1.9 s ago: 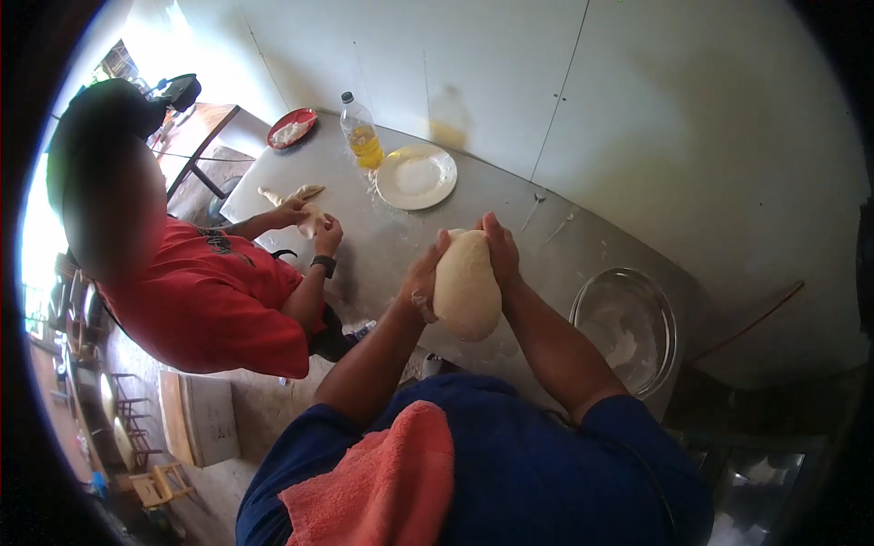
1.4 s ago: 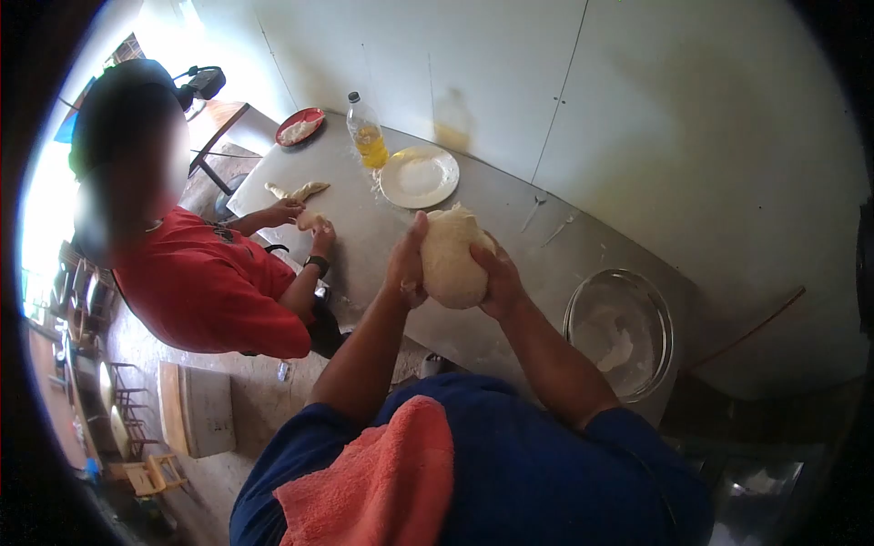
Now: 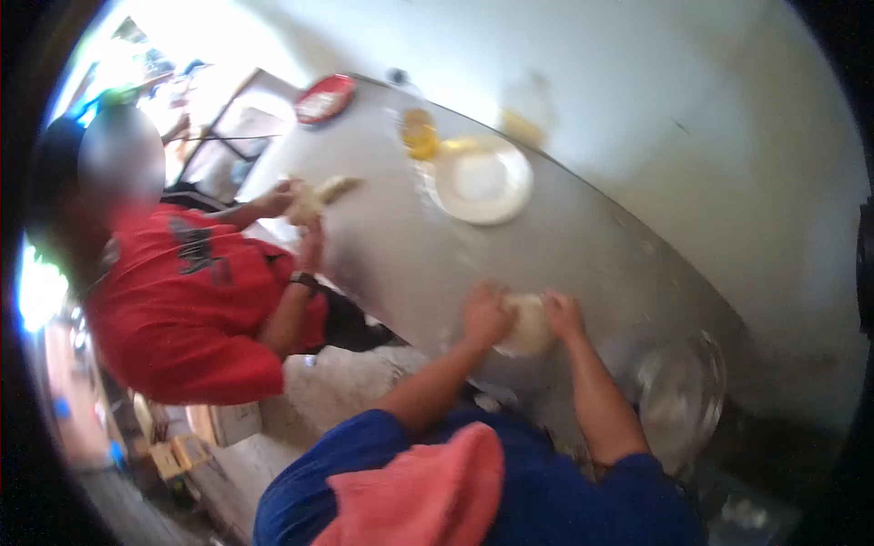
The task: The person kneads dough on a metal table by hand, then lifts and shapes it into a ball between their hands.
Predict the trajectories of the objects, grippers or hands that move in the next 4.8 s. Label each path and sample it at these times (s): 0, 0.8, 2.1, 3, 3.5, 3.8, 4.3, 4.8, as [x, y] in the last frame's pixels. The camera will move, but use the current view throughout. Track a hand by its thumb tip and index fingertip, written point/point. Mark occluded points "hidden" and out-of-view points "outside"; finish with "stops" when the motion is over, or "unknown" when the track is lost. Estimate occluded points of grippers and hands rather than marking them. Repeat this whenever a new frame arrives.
large lump of pale dough: [526, 325] [531, 319] [532, 320] [535, 301] [506, 335] [508, 340] [530, 302] [523, 371]
left hand: [512, 308]/[504, 283] [537, 267]/[530, 260] [534, 269]/[526, 259] [552, 261]/[551, 245] [531, 334]/[531, 313] [531, 341]/[531, 319] [550, 270]/[547, 251] [520, 366]/[515, 339]
right hand: [541, 302]/[546, 292] [546, 280]/[550, 283] [540, 289]/[541, 284] [563, 265]/[568, 263] [534, 341]/[538, 329] [534, 340]/[539, 326] [565, 271]/[567, 278] [562, 345]/[566, 339]

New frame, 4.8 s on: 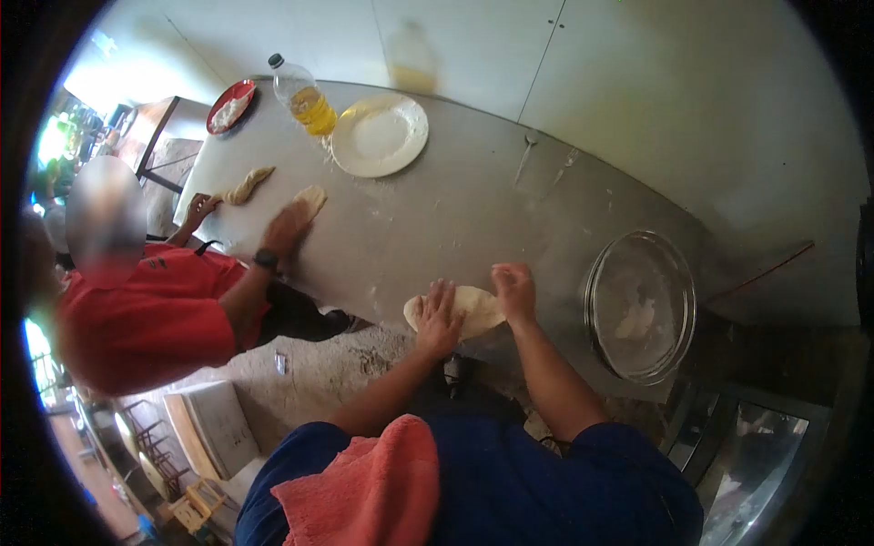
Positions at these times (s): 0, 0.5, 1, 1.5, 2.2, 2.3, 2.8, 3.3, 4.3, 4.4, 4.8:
large lump of pale dough: [462, 311] [460, 328] [358, 327] [377, 252] [344, 255] [325, 250] [346, 257] [362, 268] [236, 346] [302, 315] [286, 329]
left hand: [457, 306]/[444, 280] [436, 309]/[417, 287] [451, 297]/[434, 286] [453, 286]/[437, 280] [446, 282]/[432, 276] [446, 280]/[432, 273] [444, 283]/[428, 276] [442, 284]/[426, 276] [437, 274]/[428, 264] [456, 266]/[443, 255] [436, 277]/[420, 267]
right hand: [492, 274]/[495, 267] [492, 235]/[484, 220] [452, 248]/[470, 246] [441, 219]/[453, 219] [431, 220]/[443, 217] [425, 189]/[438, 187] [431, 215]/[446, 214] [433, 260]/[444, 259] [401, 205]/[404, 204] [453, 184]/[462, 178] [416, 203]/[433, 201]

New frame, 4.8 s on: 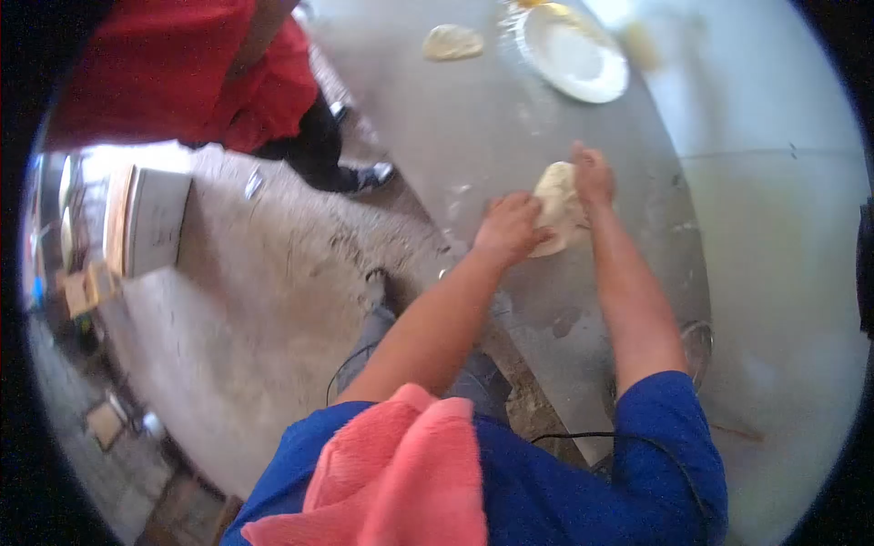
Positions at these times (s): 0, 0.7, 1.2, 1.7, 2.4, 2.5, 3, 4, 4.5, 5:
large lump of pale dough: [556, 207] hidden outside hidden hidden hidden hidden [655, 319] [642, 241] [647, 214]
left hand: [553, 233]/[537, 207] [284, 412]/[311, 381] outside unknown
right hand: [576, 144]/[580, 155] [578, 209]/[604, 188] [578, 211]/[595, 192] [599, 247]/[604, 229] [569, 282]/[573, 261] [598, 238]/[599, 221] [620, 142]/[617, 128] [617, 200]/[617, 203] [597, 195]/[605, 197] [569, 234]/[581, 218]

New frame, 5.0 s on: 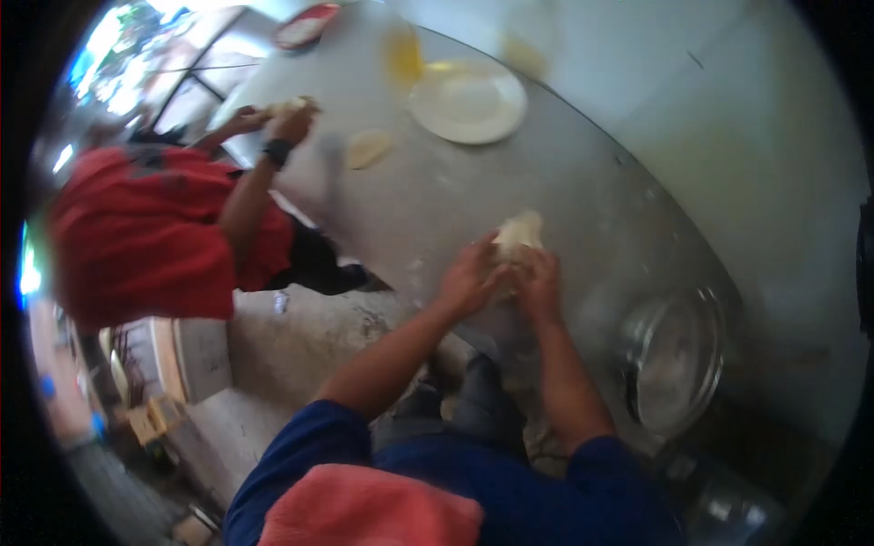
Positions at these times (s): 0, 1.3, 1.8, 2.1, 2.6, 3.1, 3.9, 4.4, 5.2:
large lump of pale dough: [516, 246] [498, 306] [526, 274] [512, 255] [509, 258] [507, 248] [505, 222] [502, 218] [517, 214]
left hand: [504, 274]/[495, 238] [476, 287]/[479, 266] [517, 250]/[509, 218] [487, 271]/[465, 227] [502, 238]/[493, 215] [502, 233]/[493, 208] [502, 232]/[490, 205] stops
right hand: [510, 272]/[519, 253] [514, 289]/[513, 287] [533, 256]/[535, 236] [547, 222]/[563, 199] [508, 204]/[517, 203] [510, 217]/[523, 226] [513, 151]/[523, 156] [506, 154]/[518, 160] [496, 211]/[507, 214]

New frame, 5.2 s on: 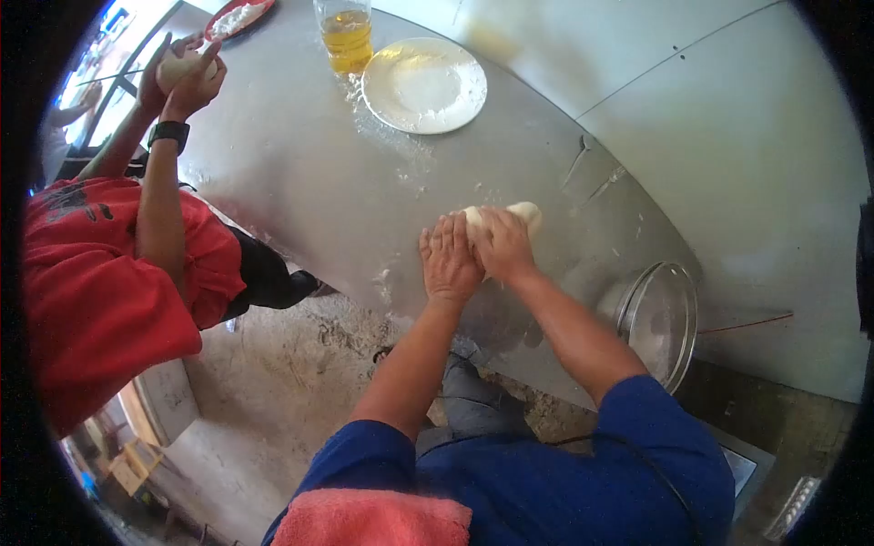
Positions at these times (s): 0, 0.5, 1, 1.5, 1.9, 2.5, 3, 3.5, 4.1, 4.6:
large lump of pale dough: [497, 225] [483, 224] [480, 218] [483, 247] [485, 270] [482, 289] [502, 368] [476, 457] [497, 505] [559, 459]
left hand: [475, 245]/[460, 214] [471, 245]/[457, 211] [469, 239]/[452, 205] [454, 218]/[442, 189] [479, 322]/[473, 287] [455, 251]/[464, 254] [436, 374]/[500, 289] [443, 419]/[441, 339] [446, 493]/[441, 411] [506, 431]/[535, 390]
right hand: [474, 223]/[483, 224] [465, 168]/[476, 175] [457, 146]/[468, 148] [512, 299]/[513, 285] [506, 293]/[512, 267] [495, 279]/[491, 265] [595, 307]/[544, 249] [528, 450]/[501, 376] [554, 451]/[478, 435] [643, 354]/[566, 311]

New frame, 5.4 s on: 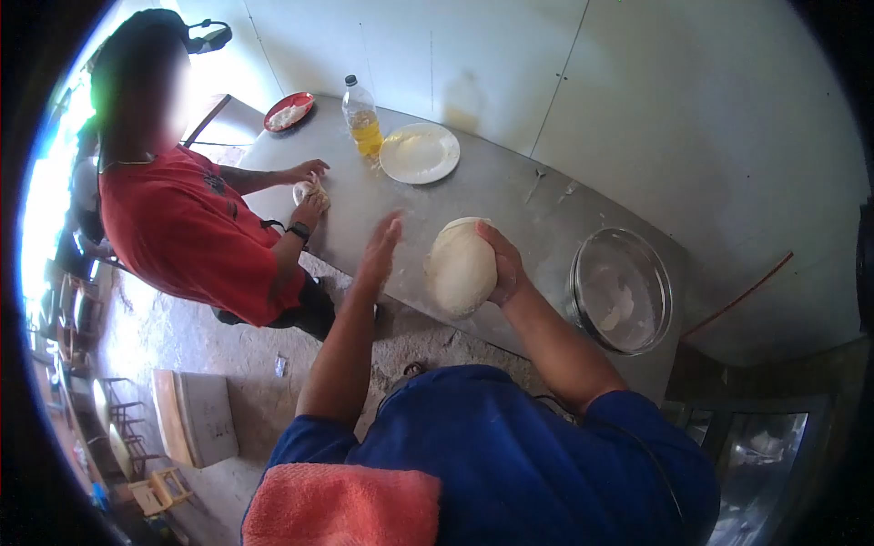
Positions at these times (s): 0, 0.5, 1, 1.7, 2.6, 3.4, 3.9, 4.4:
large lump of pale dough: [460, 266] [430, 229] [451, 216] [477, 271] [489, 269] [468, 227] [468, 243] [463, 239]
left hand: [399, 222]/[422, 222] [385, 193]/[434, 186] [407, 168]/[452, 184] [456, 220]/[482, 231] [417, 223]/[403, 209] [410, 197]/[457, 198] [438, 201]/[449, 216] [414, 191]/[464, 180]
right hand: [491, 222]/[452, 228] [458, 163]/[443, 178] [481, 192]/[461, 188] [499, 196]/[455, 216] [509, 218]/[471, 228] [519, 213]/[481, 209] [528, 224]/[496, 207] [506, 180]/[460, 182]

